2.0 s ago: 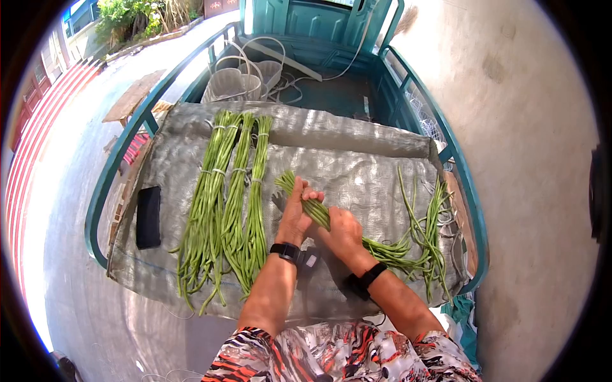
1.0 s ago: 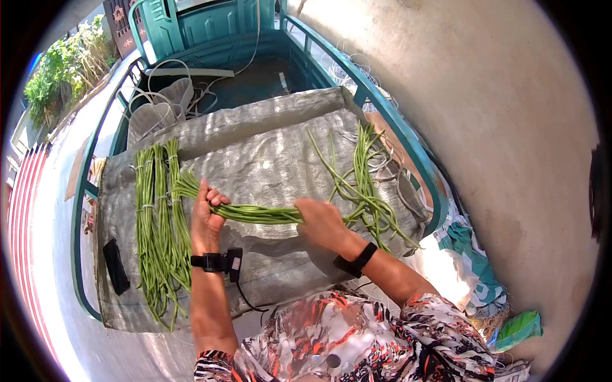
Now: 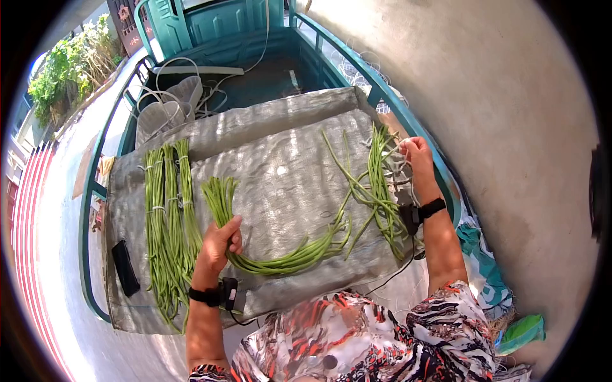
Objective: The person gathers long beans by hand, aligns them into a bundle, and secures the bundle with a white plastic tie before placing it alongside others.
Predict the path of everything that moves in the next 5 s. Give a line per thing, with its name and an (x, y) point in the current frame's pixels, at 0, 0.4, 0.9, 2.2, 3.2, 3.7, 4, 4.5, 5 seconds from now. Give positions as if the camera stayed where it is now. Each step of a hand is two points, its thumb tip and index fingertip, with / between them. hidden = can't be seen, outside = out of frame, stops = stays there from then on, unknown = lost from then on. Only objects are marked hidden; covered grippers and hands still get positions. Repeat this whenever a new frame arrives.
bundle of long green beans: (251, 265) (250, 266) (252, 266) (245, 262) (247, 257) (245, 255) (243, 253) (244, 257) (250, 260)
white plastic tie: (400, 147) (327, 141) (206, 223) (190, 218) (227, 214) (217, 215) (210, 210) (217, 214) (212, 209)
left hand: (239, 217)/(235, 228) (238, 222)/(243, 211) (236, 223)/(233, 232) (226, 219)/(227, 223) (231, 209)/(233, 207) (226, 206)/(231, 205) (232, 216)/(232, 212) (224, 211)/(223, 205) (224, 211)/(220, 212)
right hand: (408, 140)/(406, 142) (344, 133)/(343, 135) (240, 201)/(240, 204) (240, 229)/(243, 235) (226, 202)/(226, 209) (235, 221)/(240, 226) (234, 201)/(234, 200) (234, 213)/(227, 211) (234, 202)/(237, 202)

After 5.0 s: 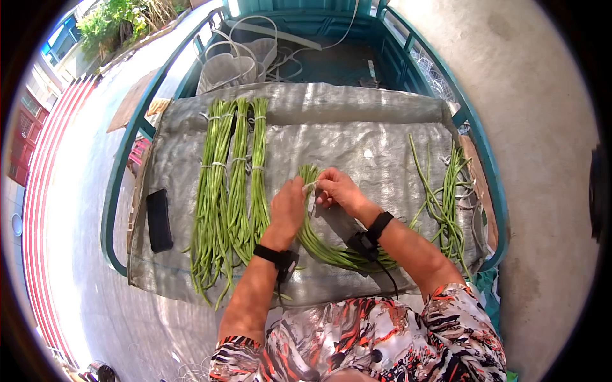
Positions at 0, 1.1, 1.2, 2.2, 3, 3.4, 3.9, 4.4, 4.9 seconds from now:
bundle of long green beans: (314, 244) (314, 244) (314, 244) (320, 254) (335, 250) (325, 241) stops
white plastic tie: hidden hidden hidden hidden (464, 186) (350, 224) (326, 225) (324, 223) (310, 230)
left hand: (304, 188)/(299, 188) (308, 213)/(293, 210) (308, 216)/(292, 212) (320, 235)/(296, 218) (337, 236)/(307, 224) (327, 235)/(301, 220) (324, 231)/(316, 224) (323, 227)/(323, 224) (315, 230)/(320, 229)
right hand: (318, 181)/(320, 182) (325, 185)/(331, 187) (323, 189)/(329, 193) (374, 249)/(376, 239) (466, 188)/(466, 188) (355, 227)/(353, 221) (327, 224)/(326, 224) (320, 224)/(321, 224) (321, 221)/(319, 224)

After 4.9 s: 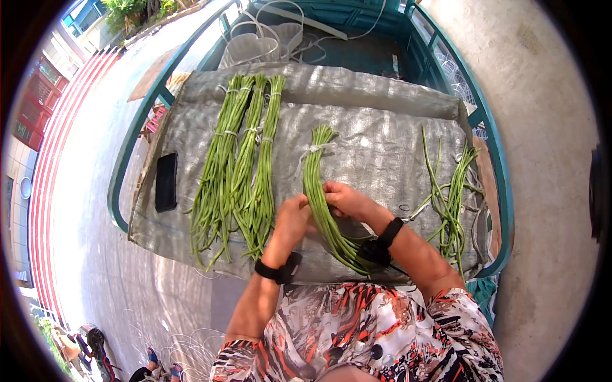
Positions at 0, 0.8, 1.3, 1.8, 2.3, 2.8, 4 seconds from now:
white plastic tie: (309, 203) (321, 210) (321, 210) (308, 194) (316, 217) (325, 206) (313, 210)
left hand: (313, 203)/(318, 204) (285, 218)/(282, 219) (317, 213)/(316, 212) (301, 214)/(296, 198) (292, 201)/(293, 204) (319, 211)/(324, 208) (310, 212)/(305, 209)
right hand: (320, 196)/(318, 199) (348, 201)/(347, 202) (321, 220)/(317, 209) (340, 192)/(336, 193) (348, 207)/(346, 204) (328, 200)/(327, 195) (330, 221)/(330, 216)

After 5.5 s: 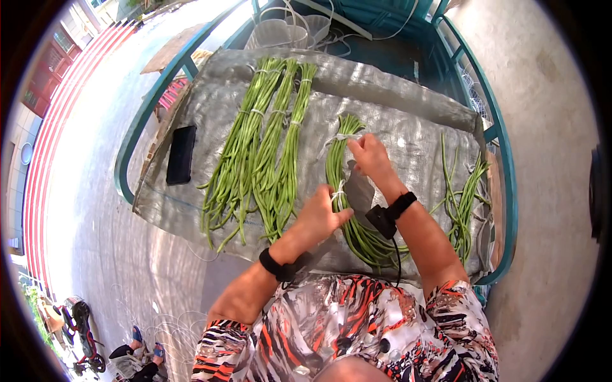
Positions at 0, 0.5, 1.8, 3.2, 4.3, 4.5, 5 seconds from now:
bundle of long green beans: (340, 202) (351, 192) (368, 183) (361, 198) (316, 123) (317, 129) (317, 132)
white plastic tie: (342, 138) (350, 128) (390, 111) (395, 87) (330, 73) (323, 82) (321, 82)
white plastic tie: (338, 193) (353, 188) hidden (359, 196) (316, 115) (316, 122) (314, 122)
left hand: (342, 211)/(329, 191) (349, 191)/(332, 181) (378, 192)/(374, 178) (372, 231)/(372, 220) (318, 160)/(302, 135) (319, 167)/(305, 147) (317, 169)/(301, 148)
right hand: (349, 141)/(357, 150) (346, 142)/(351, 148) (388, 128)/(363, 121) (383, 90)/(379, 97) (327, 76)/(322, 81) (319, 86)/(319, 94) (328, 85)/(333, 90)

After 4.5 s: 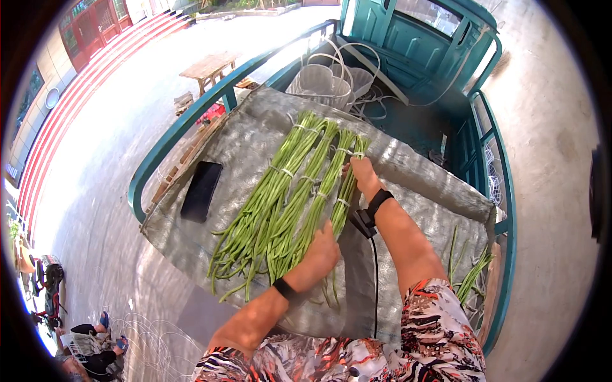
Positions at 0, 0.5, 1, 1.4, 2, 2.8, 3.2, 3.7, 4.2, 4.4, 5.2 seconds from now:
left hand: (336, 246)/(326, 222) (333, 248)/(323, 224) (326, 236)/(322, 229) (322, 234)/(320, 231) (328, 235)/(337, 241) (338, 236)/(338, 241) (332, 236)/(331, 239) (332, 237)/(333, 242) (328, 239)/(324, 231) (330, 240)/(325, 228) (334, 237)/(334, 223)
right hand: (353, 156)/(350, 164) (362, 159)/(365, 163) (340, 222)/(341, 231) (339, 225)/(341, 229) (339, 225)/(341, 227) (350, 244)/(344, 253) (346, 237)/(342, 244) (338, 239)/(337, 244) (343, 243)/(347, 238) (338, 252)/(345, 245) (342, 236)/(344, 242)

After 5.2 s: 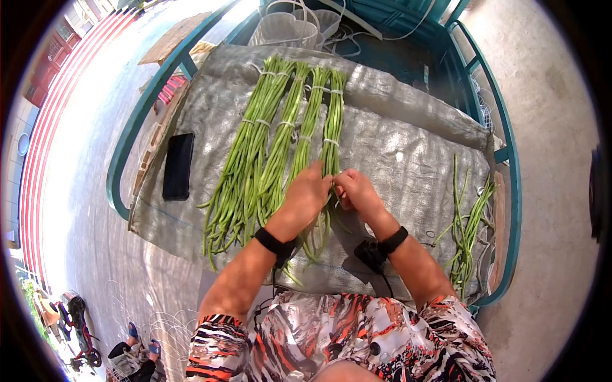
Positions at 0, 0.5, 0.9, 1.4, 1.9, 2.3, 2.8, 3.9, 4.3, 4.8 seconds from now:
left hand: (326, 181)/(323, 166) (339, 185)/(331, 161) (335, 201)/(336, 175) (325, 200)/(325, 183) (325, 218)/(329, 196) (325, 215)/(324, 195) (329, 210)/(329, 191) (325, 205)/(322, 185) (321, 225)/(321, 205) (324, 240)/(323, 211)
right hand: (335, 178)/(338, 184) (347, 161)/(350, 161) (327, 123)/(347, 116) (322, 117)/(336, 115) (333, 177)/(330, 173) (332, 175)/(334, 174) (333, 173)/(336, 173) (332, 173)/(325, 171) (330, 213)/(326, 208) (370, 262)/(362, 256)

